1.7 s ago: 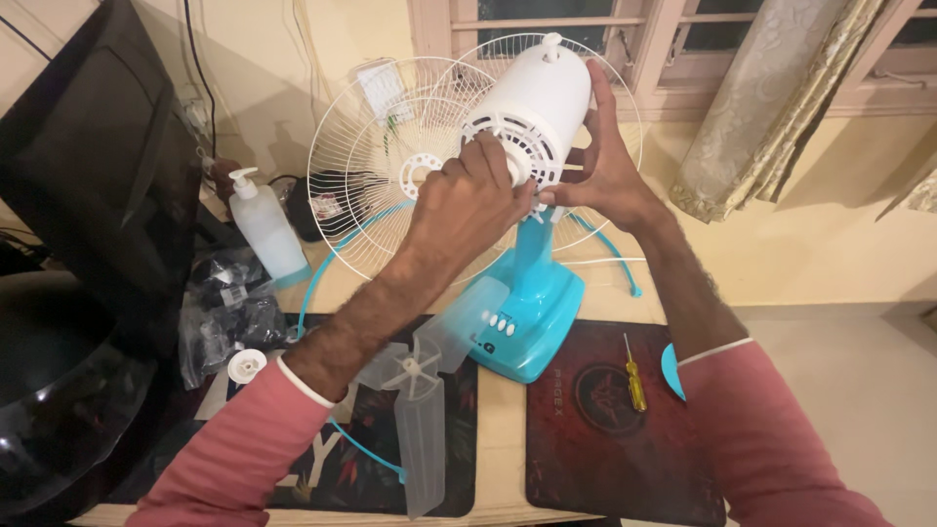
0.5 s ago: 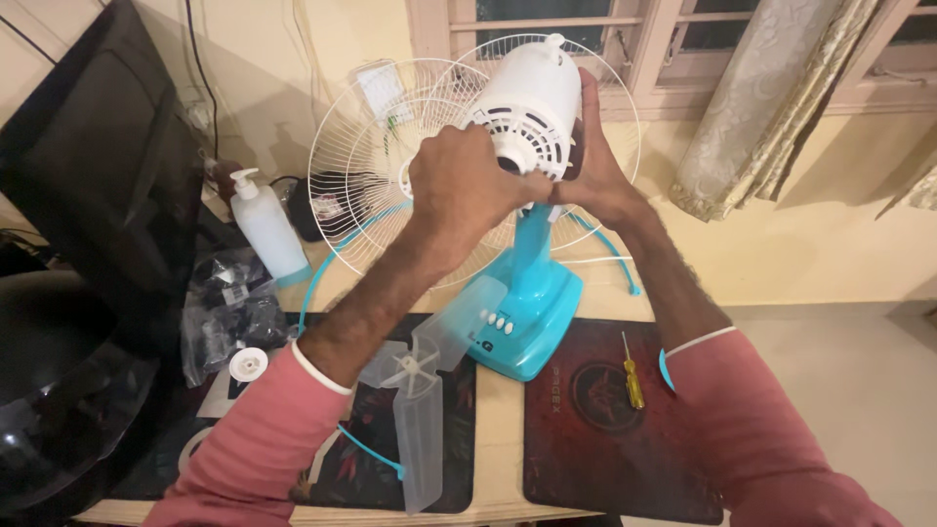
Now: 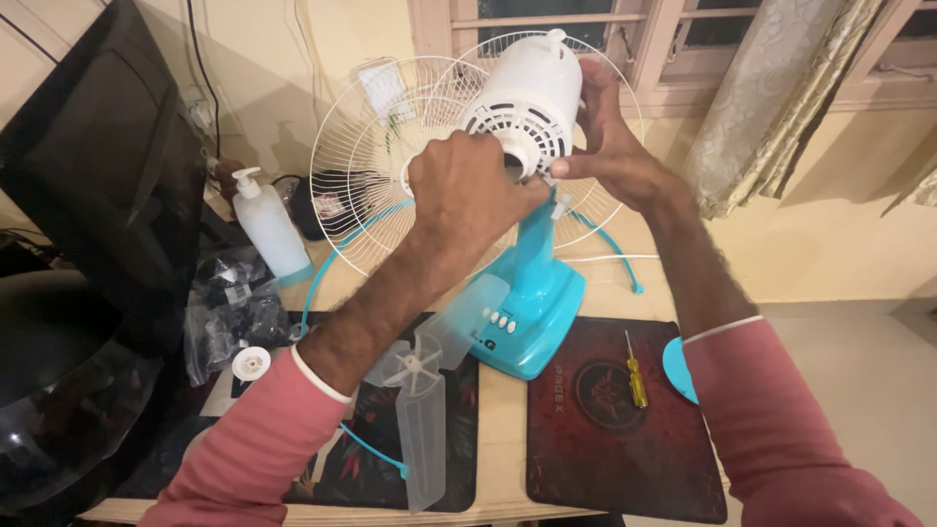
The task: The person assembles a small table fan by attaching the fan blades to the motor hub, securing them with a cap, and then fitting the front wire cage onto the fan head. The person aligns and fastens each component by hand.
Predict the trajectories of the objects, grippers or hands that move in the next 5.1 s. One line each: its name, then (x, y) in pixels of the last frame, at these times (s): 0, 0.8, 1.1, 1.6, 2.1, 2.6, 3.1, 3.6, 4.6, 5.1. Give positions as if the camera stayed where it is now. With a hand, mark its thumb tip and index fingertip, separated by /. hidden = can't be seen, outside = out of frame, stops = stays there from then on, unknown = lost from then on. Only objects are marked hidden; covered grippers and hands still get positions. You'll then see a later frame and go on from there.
white plastic locking nut: (517, 155) (520, 157) (523, 157) (521, 157) (510, 159) (514, 155) (510, 152) (501, 154) (501, 142) (511, 144)
left hand: (541, 185)/(491, 168) (531, 188)/(496, 170) (521, 193)/(501, 175) (534, 183)/(495, 169) (538, 184)/(486, 171) (543, 174)/(487, 179) (557, 167)/(488, 181) (547, 170)/(491, 191) (545, 165)/(494, 168) (539, 175)/(486, 152)
right hand: (555, 173)/(586, 52) (543, 178)/(563, 55) (540, 180)/(561, 51) (541, 175)/(563, 53) (535, 175)/(560, 55) (541, 168)/(561, 54) (549, 164)/(569, 58) (545, 168)/(585, 48) (544, 168)/(580, 46) (542, 166)/(579, 43)

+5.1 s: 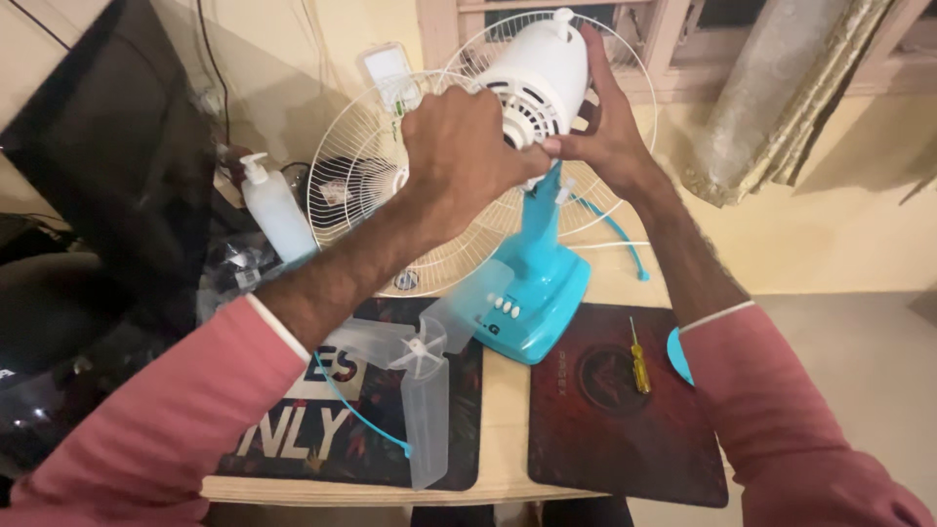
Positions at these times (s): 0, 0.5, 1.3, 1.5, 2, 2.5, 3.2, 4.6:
white plastic locking nut: (515, 129) (513, 131) (510, 134) (518, 137) (527, 140) (516, 142) (510, 150) (510, 150)
round turquoise plastic disc: (681, 356) (681, 356) (681, 356) (681, 356) (681, 356) (681, 356) (681, 356) (712, 350)
left hand: (542, 159)/(489, 136) (549, 150)/(508, 159) (524, 174)/(486, 141) (523, 173)/(486, 140) (540, 167)/(505, 156) (552, 161)/(482, 145) (497, 78)/(488, 67) (450, 91)/(453, 74)
right hand: (546, 150)/(585, 25) (543, 157)/(585, 23) (546, 158)/(581, 30) (548, 155)/(582, 30) (553, 153)/(589, 33) (556, 156)/(595, 41) (499, 212)/(564, 146) (656, 350)/(691, 319)

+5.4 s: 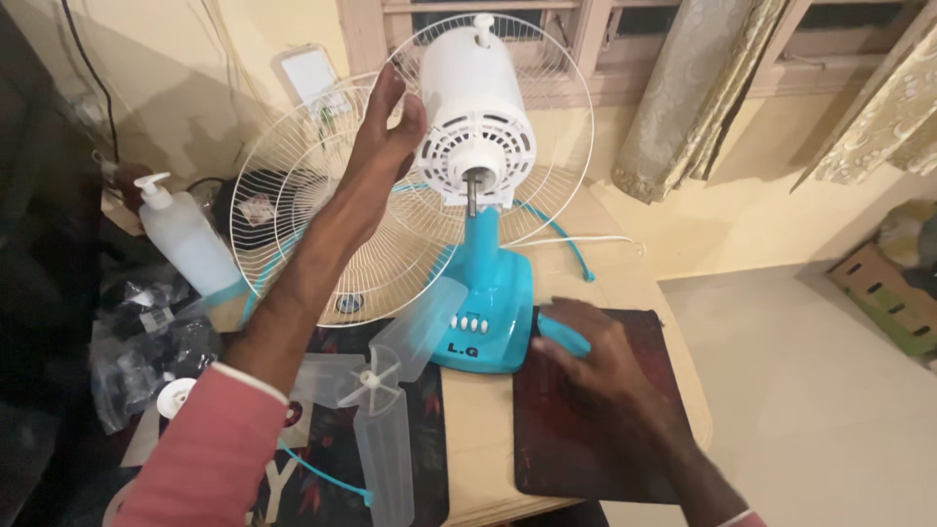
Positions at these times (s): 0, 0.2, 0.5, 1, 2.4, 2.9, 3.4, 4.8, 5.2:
table fan body with white motor and turquoise base: (482, 217) (476, 221) (474, 185) (480, 161) (480, 149) (472, 141) (461, 143) (475, 144) (477, 143)
round turquoise plastic disc: (564, 334) (565, 358) stops
left hand: (415, 106)/(390, 68) (405, 64)/(449, 66) (463, 56)/(499, 99) (487, 69)/(507, 113) (492, 54)/(502, 120) (476, 52)/(500, 120) (475, 56)/(493, 115) (475, 67)/(495, 128) (475, 69)/(498, 118)
right hand: (540, 342)/(543, 307) (534, 245)/(516, 243) (500, 132)/(429, 195) (492, 144)/(456, 186) (460, 160)/(526, 173) (443, 151)/(509, 136) (443, 170)/(478, 135) (448, 165)/(498, 158) (450, 157)/(509, 140)

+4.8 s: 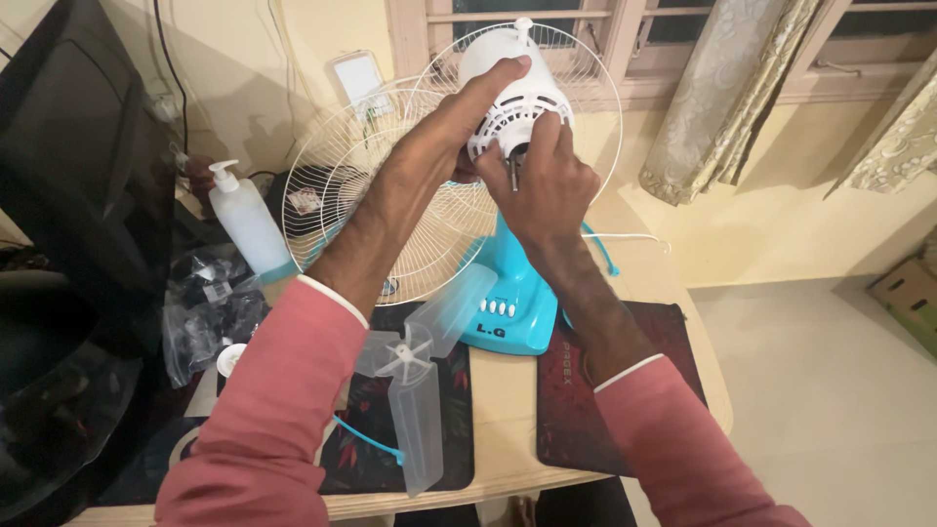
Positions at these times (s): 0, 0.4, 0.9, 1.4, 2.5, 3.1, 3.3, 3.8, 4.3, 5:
table fan body with white motor and turquoise base: (512, 124) (514, 124) (510, 219) (512, 212) (501, 202) (511, 130) (513, 130) (511, 125) (507, 116) (507, 114)
left hand: (516, 57)/(530, 112) (516, 59)/(533, 104) (507, 54)/(532, 94) (502, 55)/(529, 103) (506, 54)/(527, 99) (501, 53)/(523, 79) (505, 57)/(527, 82) (509, 61)/(524, 116) (505, 58)/(529, 97) (502, 55)/(528, 97)
right hand: (488, 144)/(532, 139) (490, 136)/(542, 122) (479, 153)/(528, 115) (490, 148)/(523, 107) (506, 177)/(540, 160) (546, 114)/(460, 159) (535, 120)/(473, 146) (517, 112)/(487, 148) (511, 121)/(472, 169) (480, 144)/(536, 124)

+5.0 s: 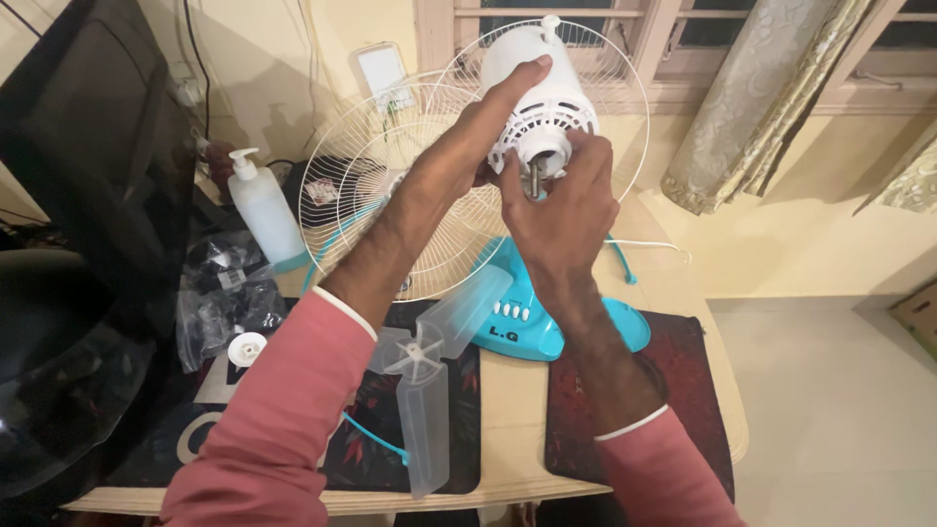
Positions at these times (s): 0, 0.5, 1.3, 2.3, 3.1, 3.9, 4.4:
table fan body with white motor and turquoise base: (539, 124) (542, 124) (530, 223) (530, 229) (531, 212) (531, 214) (540, 126)
white plastic locking nut: (543, 151) (544, 152) (545, 150) (537, 150) (523, 146) (532, 150) (537, 149)
left hand: (539, 65)/(561, 107) (541, 69)/(559, 115) (544, 64)/(561, 116) (532, 49)/(549, 120) (547, 70)/(562, 121) (545, 63)/(555, 126) (543, 66)/(567, 104)
right hand: (510, 155)/(570, 136) (512, 150)/(563, 132) (514, 164)/(555, 123) (510, 154)/(551, 122) (516, 153)/(539, 120) (520, 163)/(545, 121) (501, 148)/(566, 137)

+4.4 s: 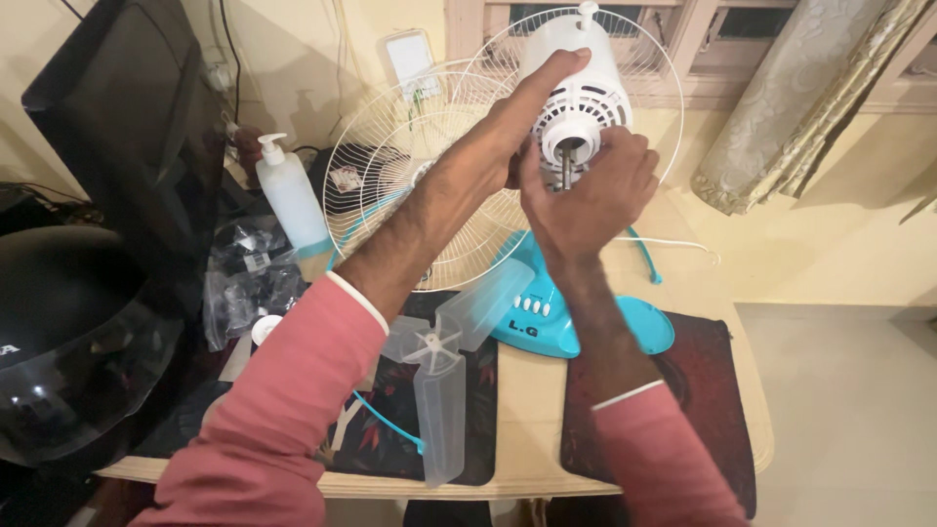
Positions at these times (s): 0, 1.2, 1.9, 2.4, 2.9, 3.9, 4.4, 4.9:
table fan body with white motor and turquoise base: (574, 117) (559, 215) (563, 215) (562, 212) (554, 224) (559, 202) (564, 106) (557, 199)
left hand: (581, 55)/(602, 96) (580, 60)/(596, 96) (575, 54)/(595, 79) (561, 55)/(591, 61) (571, 58)/(594, 96) stops
right hand: (533, 139)/(601, 129) (548, 131)/(597, 122) (559, 163)/(562, 117) (571, 183)/(549, 122) (542, 147)/(601, 122) (538, 177)/(570, 121) (543, 155)/(580, 121) (528, 169)/(579, 131)

